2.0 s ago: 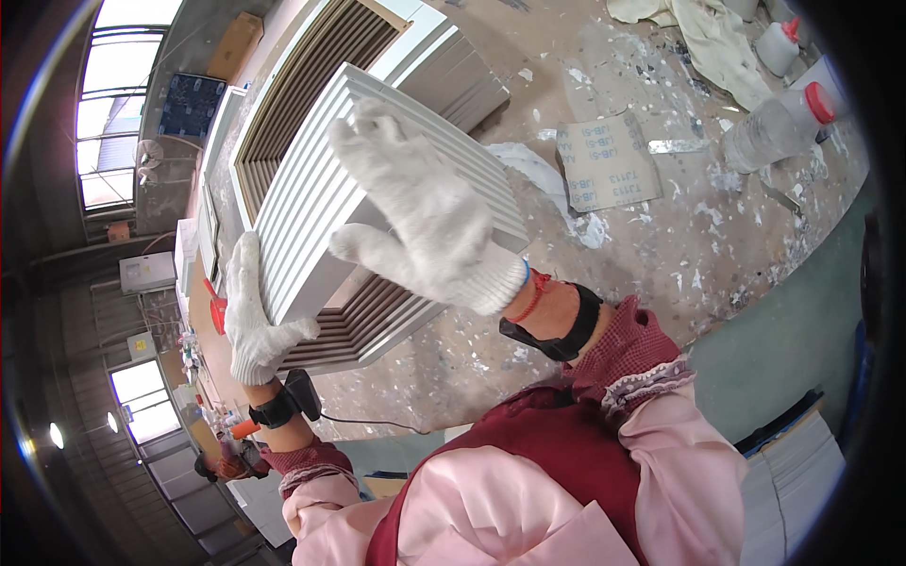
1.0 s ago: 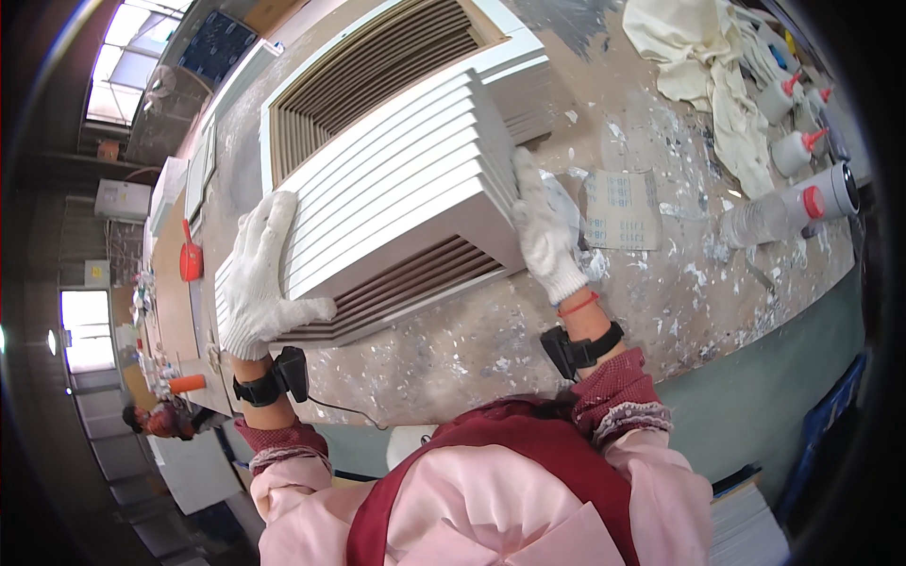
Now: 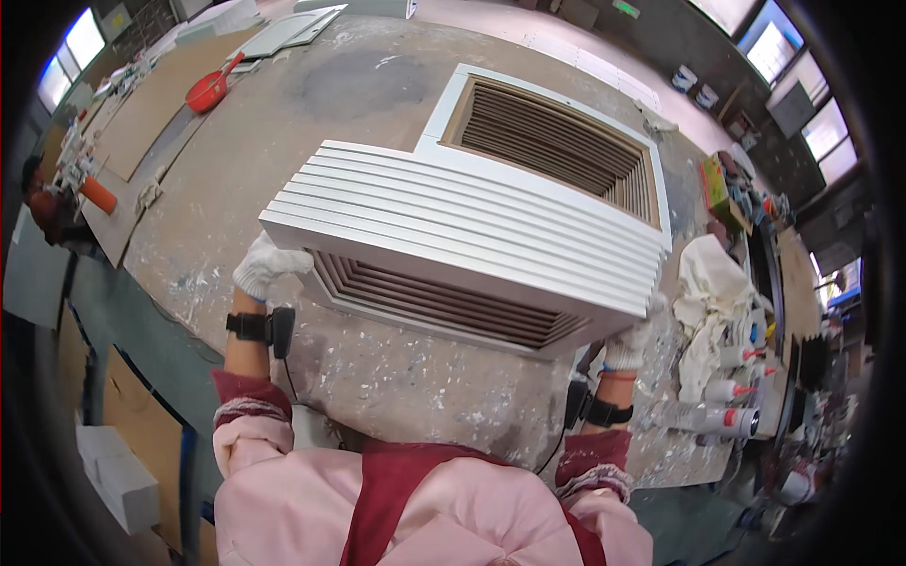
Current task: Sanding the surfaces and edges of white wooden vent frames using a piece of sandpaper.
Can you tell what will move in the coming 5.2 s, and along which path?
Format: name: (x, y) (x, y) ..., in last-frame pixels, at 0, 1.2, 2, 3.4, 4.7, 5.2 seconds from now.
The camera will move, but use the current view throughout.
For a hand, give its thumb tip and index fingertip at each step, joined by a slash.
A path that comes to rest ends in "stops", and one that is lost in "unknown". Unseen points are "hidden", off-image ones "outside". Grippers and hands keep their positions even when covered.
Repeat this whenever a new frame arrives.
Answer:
stack of white wooden vent frames: (460, 252) (480, 249) (483, 249) (488, 251) (465, 260) (494, 254)
sheet of sandpaper: hidden hidden (617, 351) (384, 153) (482, 165) (388, 178)
left hand: (298, 257)/(303, 215) (337, 252)/(341, 221) (327, 225)/(336, 198) (366, 247)/(365, 181) (335, 227)/(339, 199) (321, 223)/(329, 198)
right hand: (638, 299)/(642, 271) (672, 295)/(644, 269) (599, 361)/(619, 351) (387, 192)/(386, 162) (459, 184)/(466, 164) (358, 217)/(367, 174)

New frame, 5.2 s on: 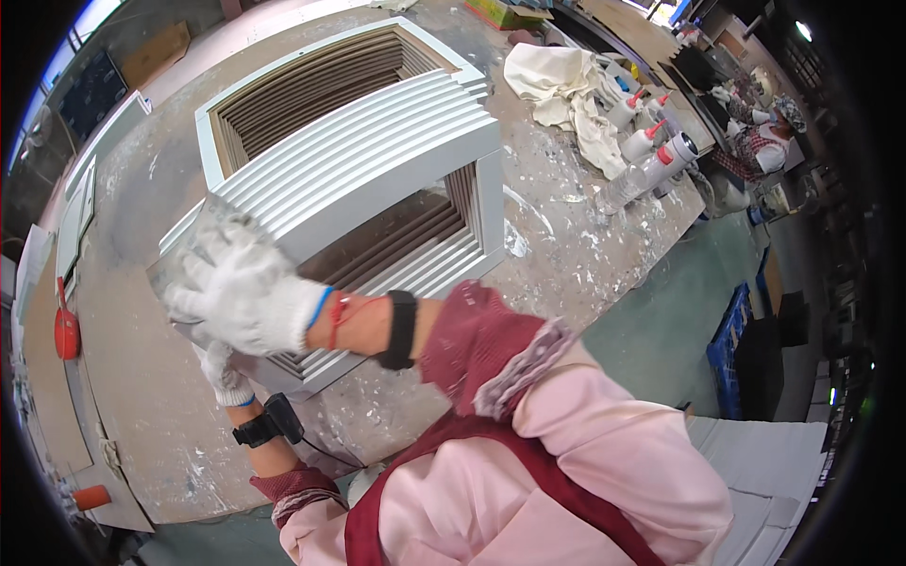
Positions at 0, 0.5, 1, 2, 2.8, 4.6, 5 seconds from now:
stack of white wooden vent frames: (354, 219) (346, 219) (318, 242) (384, 319) (404, 297) (358, 247) (354, 249)
sheet of sandpaper: (205, 255) (207, 254) (427, 66) (563, 182) (596, 171) hidden (552, 221)
left hand: (215, 336)/(202, 312) (216, 334)/(205, 313) (236, 327)/(213, 295) unknown
right hand: (218, 306)/(193, 268) (211, 293)/(191, 254) (427, 73)/(432, 56) (554, 194)/(547, 149) (591, 189)/(588, 178) (533, 122)/(535, 102) (547, 127)/(544, 114)

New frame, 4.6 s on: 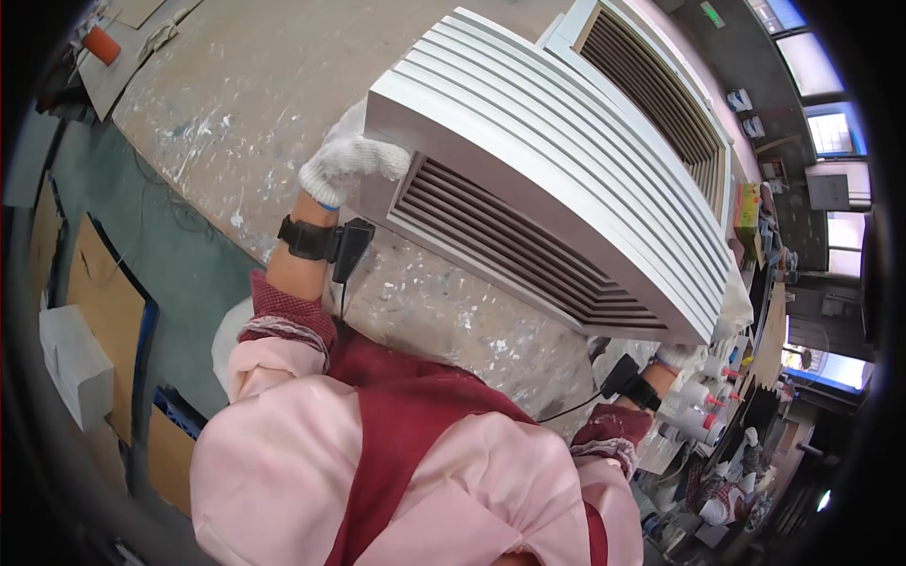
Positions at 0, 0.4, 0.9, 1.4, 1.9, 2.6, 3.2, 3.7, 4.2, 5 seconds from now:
stack of white wooden vent frames: (545, 198) (539, 195) (533, 206) (380, 285) (365, 312) (442, 287) (498, 270) (514, 284) (511, 274) (505, 284)
left hand: (386, 144)/(390, 103) (371, 145)/(388, 113) (353, 169)/(371, 134) (241, 370)/(239, 344) (284, 427)/(283, 398) (326, 363)/(330, 343) (450, 406)/(454, 382) (374, 173)/(378, 175) (321, 253)/(330, 231) (319, 199)/(323, 195)
right hand: (692, 300)/(703, 293) (689, 313)/(695, 304) (687, 302)/(688, 290) (492, 106)/(473, 124) (433, 142)/(435, 52) (539, 388)/(544, 350) (644, 319)/(631, 288) (599, 389)/(599, 359) (626, 333)/(615, 308) (590, 348)/(609, 322)

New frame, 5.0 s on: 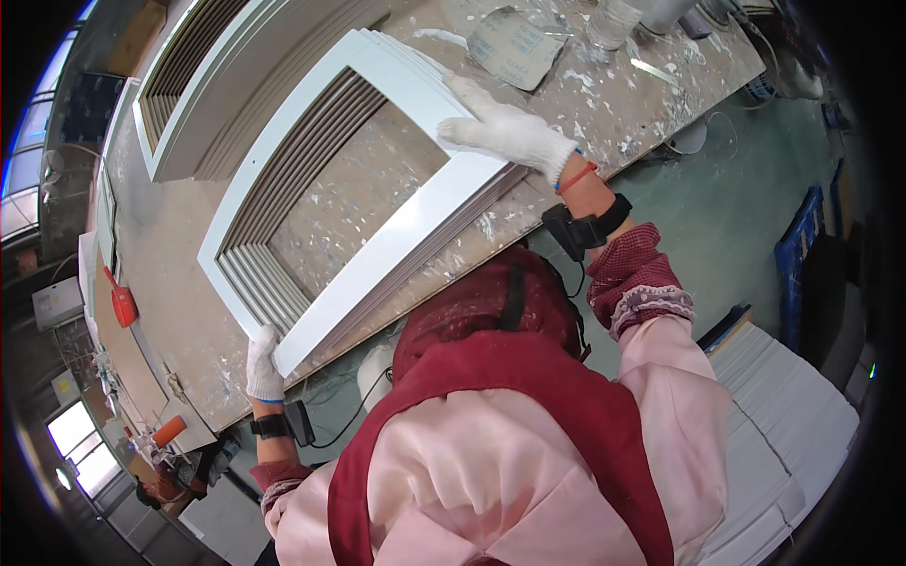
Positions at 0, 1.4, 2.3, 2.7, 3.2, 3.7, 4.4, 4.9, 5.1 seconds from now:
stack of white wooden vent frames: (354, 205) (344, 208) (350, 183) (358, 178) (354, 189) (363, 193) (348, 193) stops
left hand: (265, 329)/(269, 322) (234, 334)/(258, 323) (401, 277)/(355, 216) (403, 284)/(364, 227) (403, 284)/(358, 263) (408, 265)/(365, 221) (445, 234)/(400, 184) stops
right hand: (443, 126)/(448, 78) (424, 139)/(430, 89) (436, 148)/(439, 100) (437, 163)/(443, 108) (466, 142)/(454, 84) (484, 83)/(509, 47) (478, 54)/(485, 38) (521, 7)/(492, 8) (540, 25)/(502, 26)

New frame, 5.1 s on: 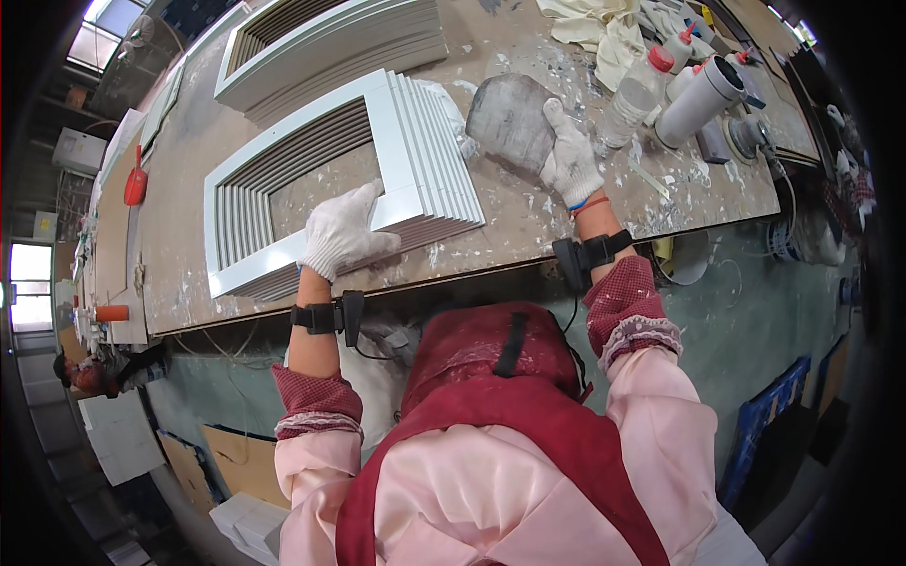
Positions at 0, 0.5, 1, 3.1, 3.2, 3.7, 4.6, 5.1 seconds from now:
stack of white wooden vent frames: (340, 184) (330, 182) (334, 178) (356, 185) (358, 183) (360, 183) stops
sheet of sandpaper: (512, 122) (431, 181) (424, 174) (417, 94) (421, 104) (438, 120) (444, 109) (444, 107)
left hand: (391, 240)/(379, 189) (393, 243)/(380, 188) (394, 243)/(375, 199) (390, 259)/(369, 227) (391, 258)/(370, 226) (389, 258)/(369, 226) (382, 265)/(363, 227) (384, 265)/(362, 226)
right hand: (547, 103)/(519, 97) (423, 245)/(410, 195) (400, 224)/(398, 176) (405, 116)/(411, 95) (413, 132)/(413, 104) (437, 146)/(423, 115) (437, 143)/(424, 114) (428, 141)/(422, 116)

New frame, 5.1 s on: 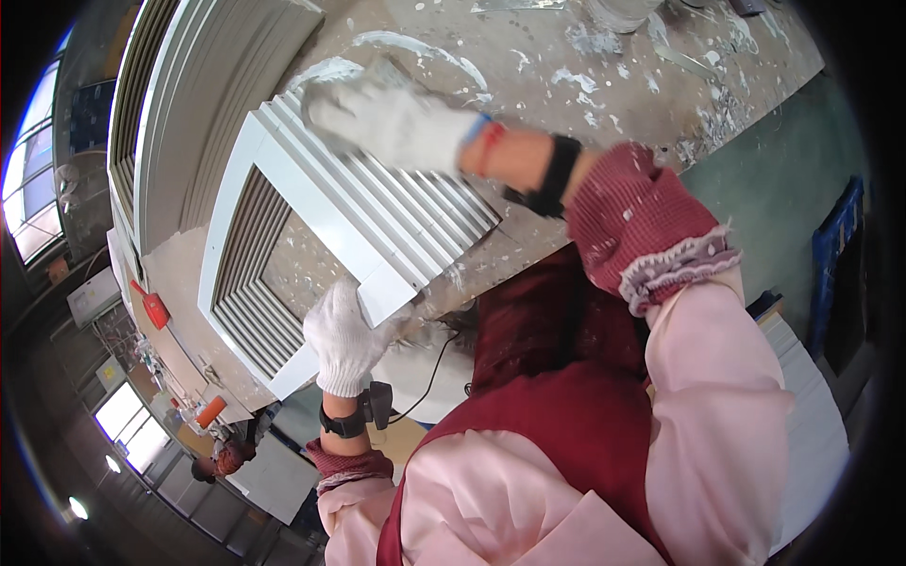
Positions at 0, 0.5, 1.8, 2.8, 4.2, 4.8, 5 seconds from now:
stack of white wooden vent frames: (333, 233) (328, 237) (315, 238) (326, 236) (331, 238) (314, 236) (310, 242)
sheet of sandpaper: (354, 106) (315, 141) (326, 165) (353, 82) (470, 226) (445, 252) (373, 172)
right hand: (367, 152)/(337, 128) (329, 184)/(292, 161) (349, 195)/(300, 178) (373, 111)/(345, 97) (464, 248)/(426, 219) (430, 268)/(395, 239) (378, 201)/(356, 178)

